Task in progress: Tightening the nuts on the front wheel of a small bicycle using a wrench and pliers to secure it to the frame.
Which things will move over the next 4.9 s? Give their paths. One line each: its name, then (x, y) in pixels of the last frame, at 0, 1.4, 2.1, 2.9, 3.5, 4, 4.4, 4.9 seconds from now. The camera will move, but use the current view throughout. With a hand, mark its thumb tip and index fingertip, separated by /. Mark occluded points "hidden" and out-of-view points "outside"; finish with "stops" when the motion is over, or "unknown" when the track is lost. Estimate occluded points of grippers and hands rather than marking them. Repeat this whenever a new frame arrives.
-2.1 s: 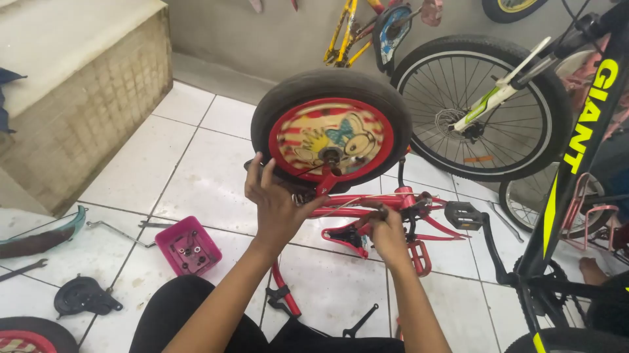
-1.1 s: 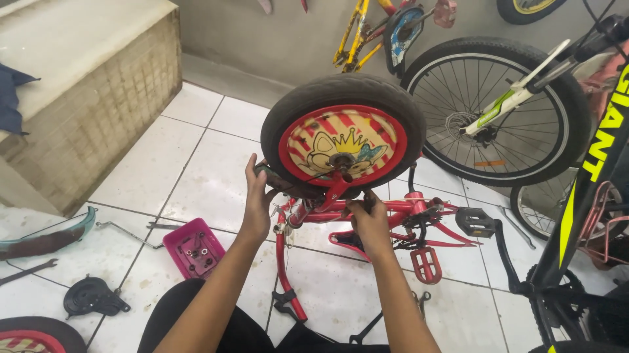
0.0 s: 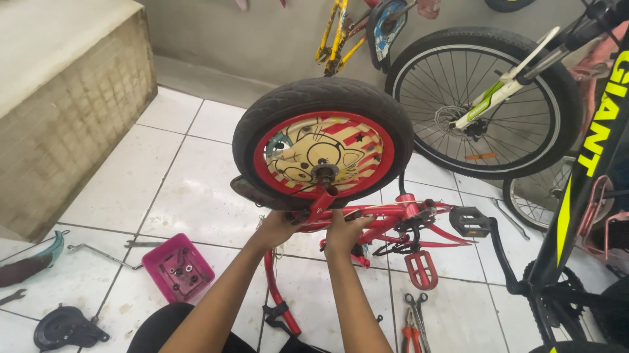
small red bicycle with cartoon wheel: (326, 194) (346, 202) (342, 188) (343, 184) (329, 170) (336, 170) (333, 170) (348, 192)
left hand: (309, 219)/(305, 211) (291, 247)/(282, 222) (307, 240)/(290, 231) (283, 195)/(293, 173) (330, 243)/(298, 205) (306, 253)/(289, 196) (353, 242)/(328, 175) (373, 260)/(342, 196)
right hand: (334, 207)/(365, 208) (294, 218)/(321, 213) (313, 214)/(325, 206) (325, 213)/(317, 203) (329, 221)/(325, 207) (308, 225)/(321, 222) (314, 227)/(327, 227) (335, 239)/(348, 238)

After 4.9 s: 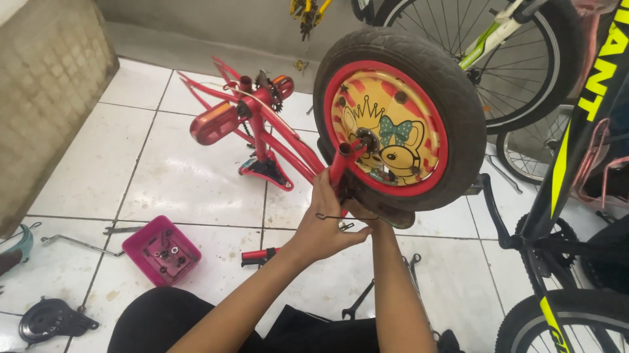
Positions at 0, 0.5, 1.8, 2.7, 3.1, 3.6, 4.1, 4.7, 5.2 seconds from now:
small red bicycle with cartoon wheel: (339, 162) (337, 158) (354, 168) stops
dark metal axle nut: hidden hidden (318, 235) (120, 304) (144, 286) (170, 246) (166, 246) (161, 245) (173, 242)
left hand: (369, 231)/(333, 167) (347, 168)/(344, 156) (300, 208)/(302, 194) (48, 338)/(59, 315) (62, 327)/(65, 303) (121, 234)/(123, 222) (120, 224)/(121, 217) (122, 225)/(120, 217) (166, 237)/(177, 229)
right hand: (329, 211)/(342, 209) (347, 219)/(361, 216) (304, 231)/(309, 240) (98, 314)/(114, 313) (129, 297)/(142, 292) (172, 254)/(172, 242) (170, 253)/(167, 250) (162, 247)/(161, 239) (164, 243)/(155, 232)

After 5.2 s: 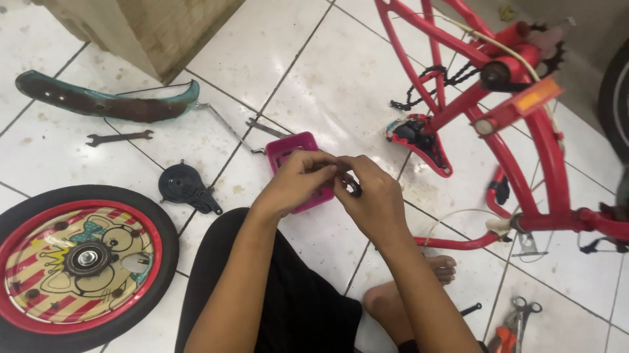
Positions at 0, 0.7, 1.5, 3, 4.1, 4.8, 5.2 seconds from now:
small red bicycle with cartoon wheel: (550, 176) (550, 176) (548, 186) (548, 196) (551, 195) (483, 132) (483, 132)
dark metal axle nut: (351, 185) (589, 347) outside outside outside (367, 229) (300, 165)
left hand: (335, 171)/(345, 165) (551, 284)/(566, 262) (622, 238)/outside (625, 240)/outside (602, 235)/outside (321, 170)/(329, 157) (260, 170)/(261, 159)
right hand: (339, 180)/(338, 164) (561, 324)/(575, 318) outside outside (613, 304)/(615, 290) (382, 239)/(368, 208) (310, 171)/(304, 170)

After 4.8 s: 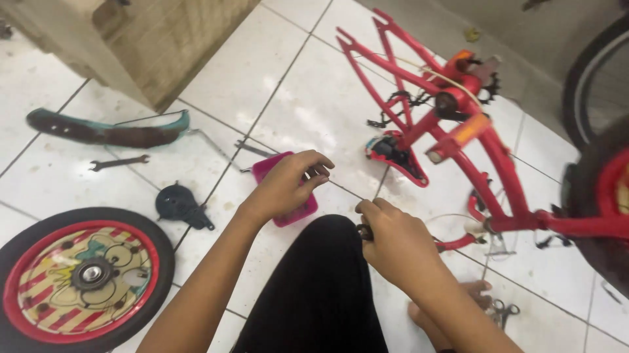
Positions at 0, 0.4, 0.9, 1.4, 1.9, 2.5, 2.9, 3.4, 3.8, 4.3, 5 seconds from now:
dark metal axle nut: (365, 231) (304, 181) (288, 181) hidden hidden (282, 184) (279, 183) (303, 164) (331, 169) (433, 205) outside
small metal washer: hidden hidden hidden hidden hidden hidden hidden (288, 168) (310, 171) (411, 202) outside
left hand: (323, 183)/(329, 172) (270, 186)/(270, 177) (266, 187)/(268, 180) (264, 187)/(265, 180) (264, 188)/(264, 179) (265, 189)/(264, 179) (265, 190)/(265, 180) (275, 180)/(273, 172) (303, 177)/(302, 165) (403, 213)/(405, 200) (573, 230)/(583, 212)
right hand: (377, 239)/(364, 214) (314, 186)/(308, 186) (295, 185)/(292, 180) (302, 180)/(293, 174) (293, 181)/(288, 173) (286, 185)/(282, 179) (286, 187)/(281, 175) (293, 170)/(290, 167) (319, 175)/(315, 171) (423, 215)/(418, 208) outside

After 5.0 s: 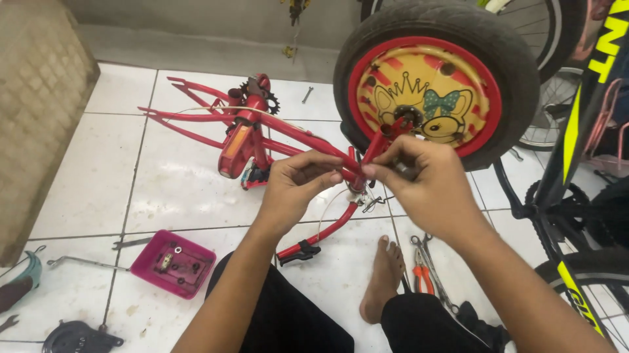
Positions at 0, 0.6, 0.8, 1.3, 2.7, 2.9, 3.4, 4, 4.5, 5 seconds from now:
small red bicycle with cartoon wheel: (369, 152) (369, 152) (369, 152) (369, 152) (363, 149) (365, 149) (365, 151) (370, 142) stops
dark metal axle nut: (404, 171) (431, 179) (423, 184) (405, 195) (413, 176) (413, 171) (414, 169) (417, 190) (415, 194) (413, 198)
small metal washer: (363, 169) (375, 174) (378, 175) (386, 178) hidden hidden hidden hidden hidden hidden
left hand: (341, 177)/(342, 161) (381, 198)/(387, 193) (383, 185)/(389, 184) (381, 177)/(387, 178) (364, 169)/(363, 160) (365, 170)/(363, 162) (365, 171)/(362, 162) (375, 166)/(382, 135) (376, 168)/(381, 138) (379, 156)/(386, 126)
right hand: (368, 176)/(373, 170) (410, 172)/(396, 172) (406, 175)/(389, 167) (396, 185)/(384, 180) (411, 161)/(403, 156) (413, 155)/(405, 152) (411, 152)/(404, 151) (413, 166)/(406, 165) (398, 177)/(386, 172) (407, 175)/(398, 167)

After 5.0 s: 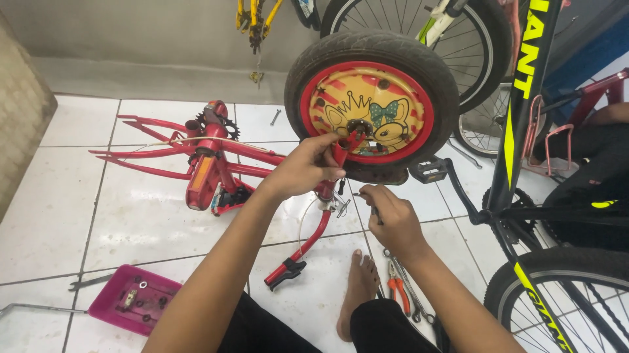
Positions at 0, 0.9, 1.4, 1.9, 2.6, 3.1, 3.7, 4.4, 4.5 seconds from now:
dark metal axle nut: (377, 216) (377, 186) (374, 189) (391, 209) (385, 186) (383, 190) (391, 175) (383, 185) (382, 185)
left hand: (343, 176)/(349, 146) (345, 197)/(348, 175) (345, 196)/(349, 173) (342, 188)/(346, 170) (360, 168)/(357, 163) (353, 166)/(354, 157) (350, 158)/(348, 149) (349, 162)/(350, 154) (349, 162)/(350, 154)
right hand: (370, 193)/(360, 187) (368, 166)/(364, 165) (365, 173)/(361, 171) (388, 217)/(372, 208) (363, 169)/(361, 171) (355, 168)/(355, 165) (355, 164)/(365, 157) stops

